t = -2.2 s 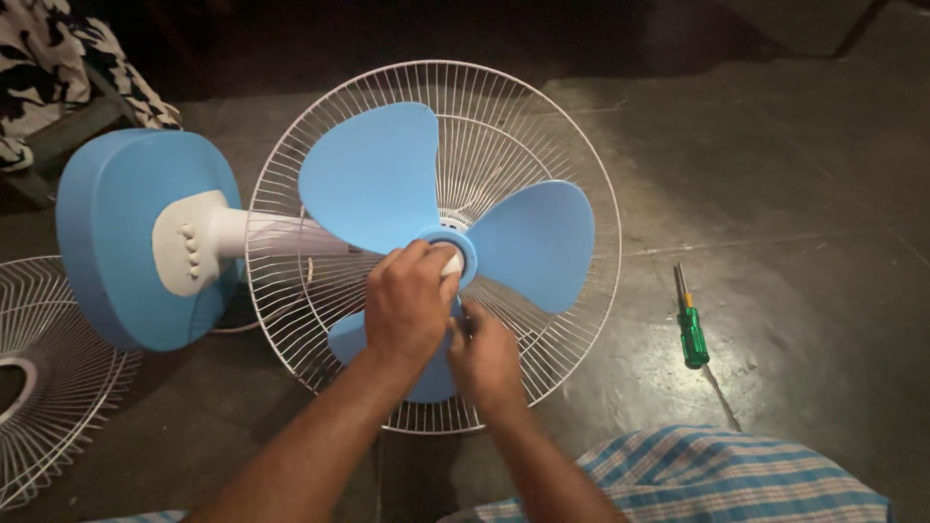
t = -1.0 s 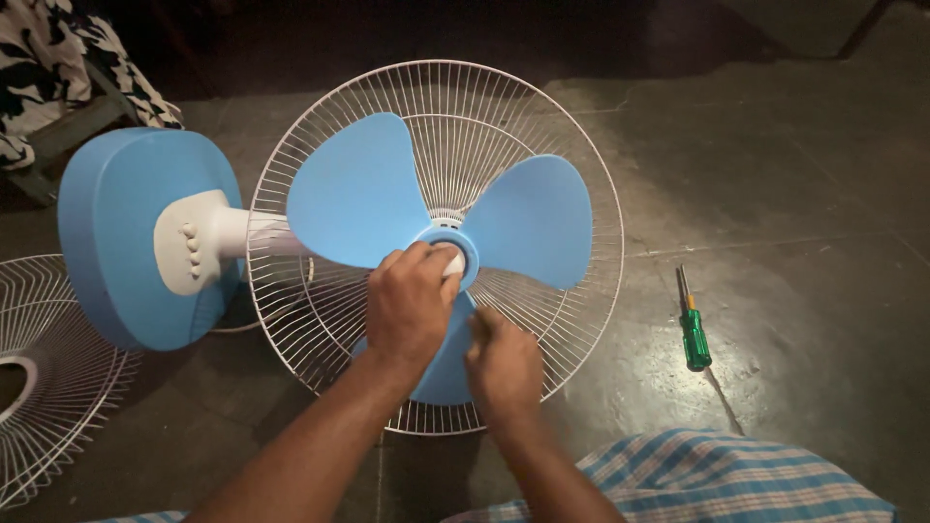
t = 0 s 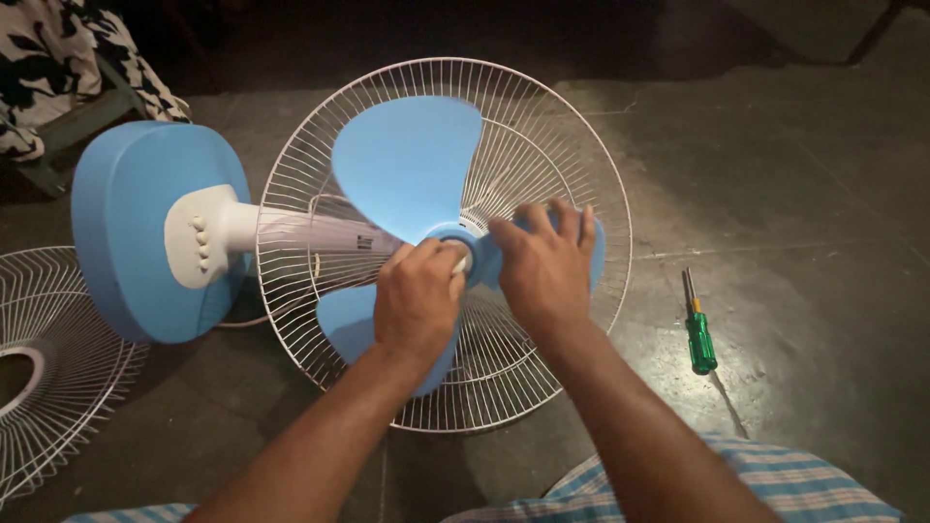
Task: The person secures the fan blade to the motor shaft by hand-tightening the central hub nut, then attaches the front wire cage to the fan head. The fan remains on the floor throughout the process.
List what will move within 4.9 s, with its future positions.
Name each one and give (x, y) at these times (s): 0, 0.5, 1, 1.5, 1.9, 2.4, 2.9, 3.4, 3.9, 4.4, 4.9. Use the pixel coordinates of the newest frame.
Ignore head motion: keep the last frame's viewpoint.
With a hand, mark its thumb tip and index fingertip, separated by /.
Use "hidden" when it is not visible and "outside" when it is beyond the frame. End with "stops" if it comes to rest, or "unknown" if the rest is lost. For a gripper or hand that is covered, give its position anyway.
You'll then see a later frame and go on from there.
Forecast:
white hub nut: (456, 261) (461, 263) (461, 261) (461, 261) (456, 259) (456, 257) (457, 261) (461, 260) (458, 256) (446, 245) (446, 245)
left hand: (465, 275)/(465, 253) (469, 275)/(467, 256) (468, 274)/(462, 254) (469, 274)/(461, 247) (464, 271)/(462, 255) (459, 271)/(459, 252) (464, 272)/(463, 248) (468, 272)/(462, 251) (468, 264)/(454, 246) (415, 301)/(386, 244) (305, 320)/(297, 298)
right hand: (511, 246)/(492, 223) (520, 289)/(506, 261) (505, 312)/(501, 285) (494, 326)/(496, 294) (472, 236)/(467, 181) (471, 236)/(467, 220) (488, 261)/(483, 236) (503, 305)/(498, 268) (477, 314)/(476, 300) (537, 310)/(556, 276) (585, 344)/(620, 310)

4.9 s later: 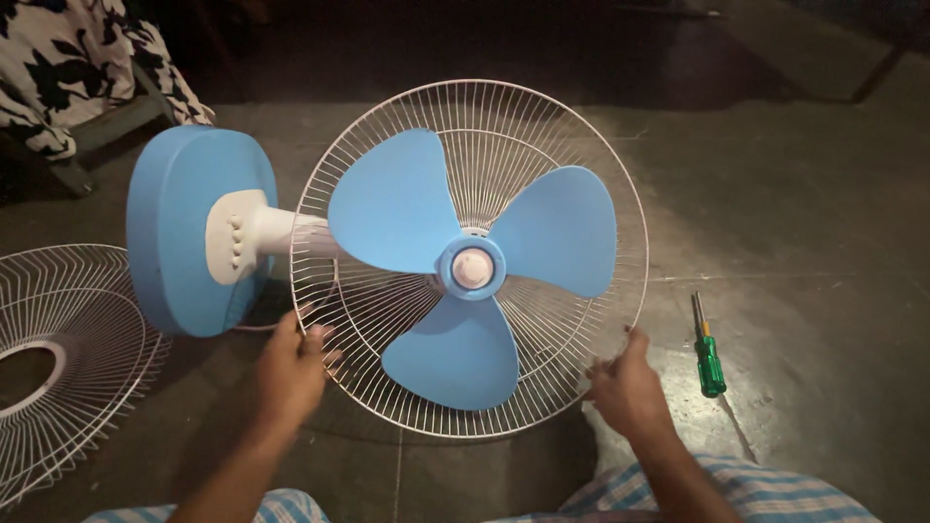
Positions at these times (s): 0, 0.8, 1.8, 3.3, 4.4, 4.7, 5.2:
white front wire cage: (29, 373) (29, 373) (29, 373) outside (273, 242) (406, 251) (445, 260)
left hand: (323, 328)/(315, 307) (331, 323)/(307, 315) (173, 415)/(116, 428) outside outside/(24, 323) (188, 311)/(224, 322) (323, 311)/(314, 319)
right hand: (594, 363)/(629, 332) (599, 339)/(620, 305) (384, 401)/(391, 333) outside (485, 333)/(473, 298) (569, 303)/(571, 262) (599, 295)/(612, 261)

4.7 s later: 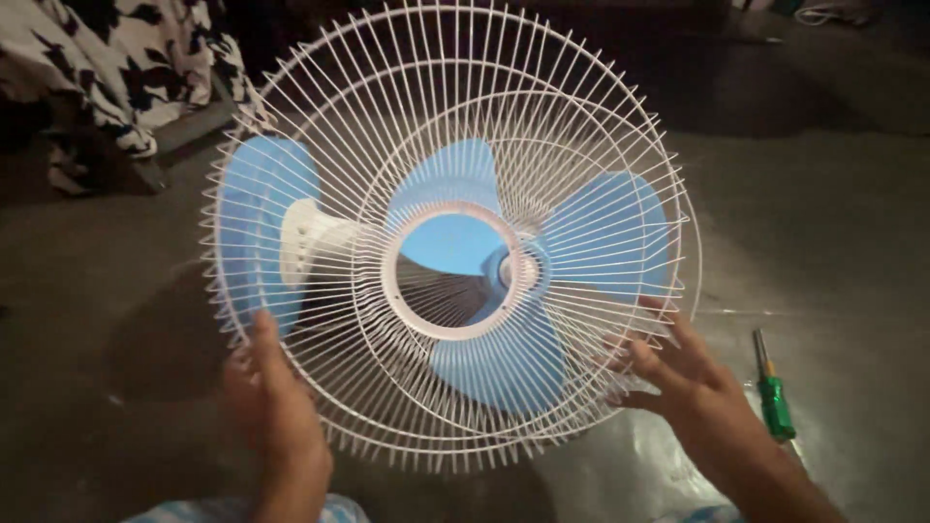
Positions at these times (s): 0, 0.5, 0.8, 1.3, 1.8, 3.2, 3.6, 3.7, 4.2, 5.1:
white front wire cage: (453, 270) (495, 280) (504, 273) (513, 271) (503, 279) (516, 284) (509, 291) (512, 280) stops
left hand: (256, 318)/(284, 330) (378, 327)/(365, 333) (396, 323)/(373, 351) (422, 333)/(399, 341) (411, 332)/(389, 339) (440, 348)/(377, 360) (427, 338)/(378, 356) (431, 339)/(367, 351) (431, 335)/(363, 344) (431, 333)/(402, 336)
right hand: (632, 337)/(630, 294) (660, 330)/(671, 295) (668, 324)/(675, 292) (671, 318)/(696, 286) (657, 315)/(681, 283) (651, 308)/(696, 281) (649, 311)/(690, 277) (660, 306)/(701, 272) (644, 310)/(698, 269) (657, 305)/(705, 277)

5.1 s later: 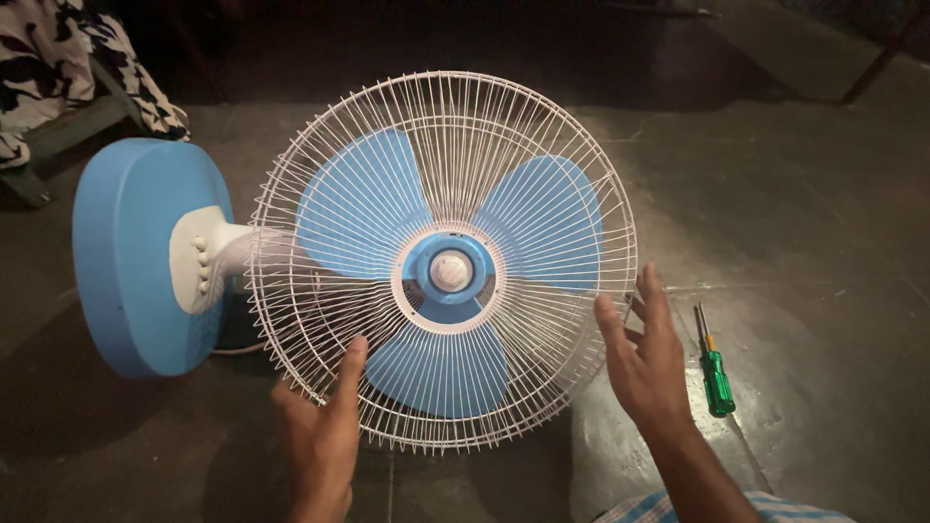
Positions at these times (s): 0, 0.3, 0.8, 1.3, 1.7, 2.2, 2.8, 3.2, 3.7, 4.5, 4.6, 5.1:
white front wire cage: (449, 278) (448, 280) (448, 275) (449, 273) (445, 272) (451, 275) (445, 274) (441, 274) (442, 296) (450, 292) stops
left hand: (361, 345)/(332, 349) (360, 347)/(337, 343) (345, 340)/(290, 354) (224, 319)/(102, 329) (153, 317)/outside (179, 316)/(133, 329) (184, 328)/(154, 341) (165, 339)/(55, 346) (366, 335)/(238, 312) (349, 319)/(314, 314) (351, 320)/(322, 313) (349, 323)/(336, 322)
right hand: (603, 297)/(651, 263) (597, 301)/(648, 268) (593, 302)/(651, 276) (589, 302)/(655, 276) (587, 307)/(663, 276) (574, 317)/(629, 280) (577, 317)/(631, 273) (576, 320)/(631, 280) (592, 301)/(632, 279) (600, 273)/(640, 233) stops

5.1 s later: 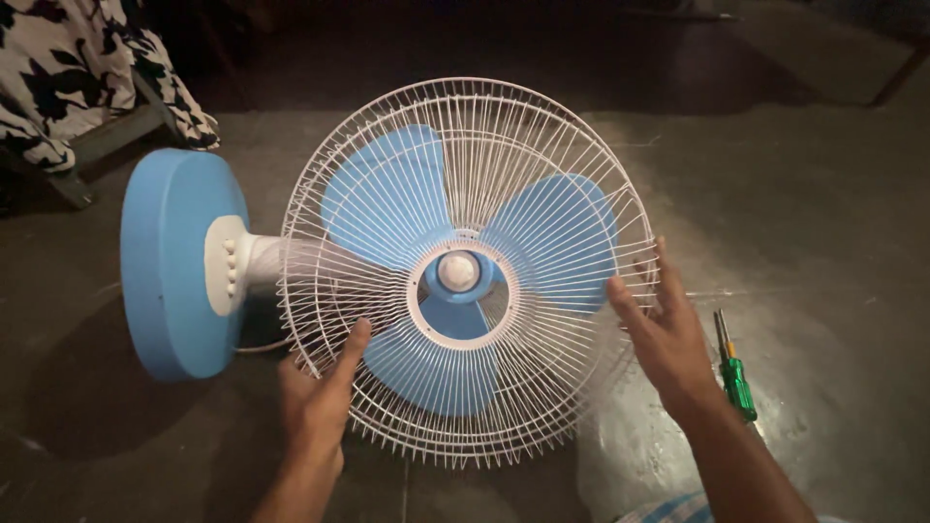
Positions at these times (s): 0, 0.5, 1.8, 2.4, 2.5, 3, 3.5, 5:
blue three-blade fan propeller: (459, 270) (459, 274) (421, 282) (426, 277) (425, 278) (422, 280) (473, 237) (279, 232)
white hub nut: (459, 270) (459, 276) (421, 284) (424, 279) (424, 280) (422, 282) (473, 239) hidden
blue and white table fan body with rear cage: (376, 263) (376, 267) (360, 249) (361, 242) (363, 239) (359, 243) (391, 240) (328, 261)
white front wire cage: (462, 295) (463, 302) (410, 307) (408, 301) (408, 301) (407, 305) (475, 254) (245, 308)
left hand: (362, 329)/(350, 328) (372, 339)/(357, 349) (311, 306)/(315, 316) (307, 267)/(248, 255) (278, 241)/(225, 219) (227, 224)/(159, 214) (231, 249)/(176, 264) (268, 386)/(302, 384)
right hand: (615, 284)/(656, 239) (621, 284)/(661, 252) (570, 375)/(564, 358) (521, 391)/(556, 353) (528, 385)/(565, 351) (538, 385)/(548, 357) (641, 311)/(628, 306) (94, 175)/outside

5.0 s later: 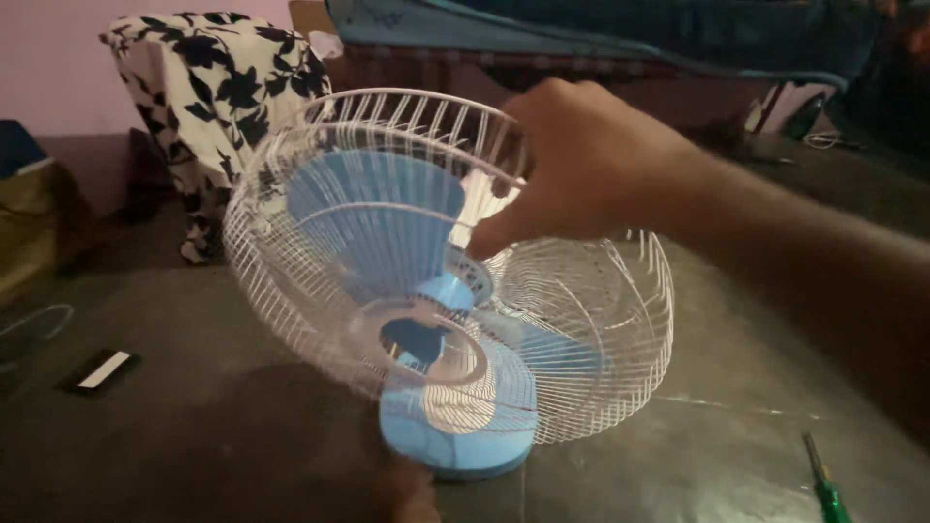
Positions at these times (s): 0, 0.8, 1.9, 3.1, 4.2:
blue three-blade fan propeller: (443, 298) (443, 302) (437, 315) (428, 316) (394, 302)
blue and white table fan body with rear cage: (465, 323) (467, 325) (464, 332) (459, 332) (438, 370)
white front wire cage: (421, 344) (417, 357) (409, 388) (367, 370) (351, 353)
left hand: (396, 422)/(410, 432) (340, 396)/(405, 379) (345, 413)/(384, 376) (317, 388)/(349, 339) (334, 371)/(382, 339)
right hand: (478, 252)/(509, 171) (486, 298)/(513, 142) (478, 349)/(523, 183) (437, 345)/(508, 145) (350, 309)/(436, 140)

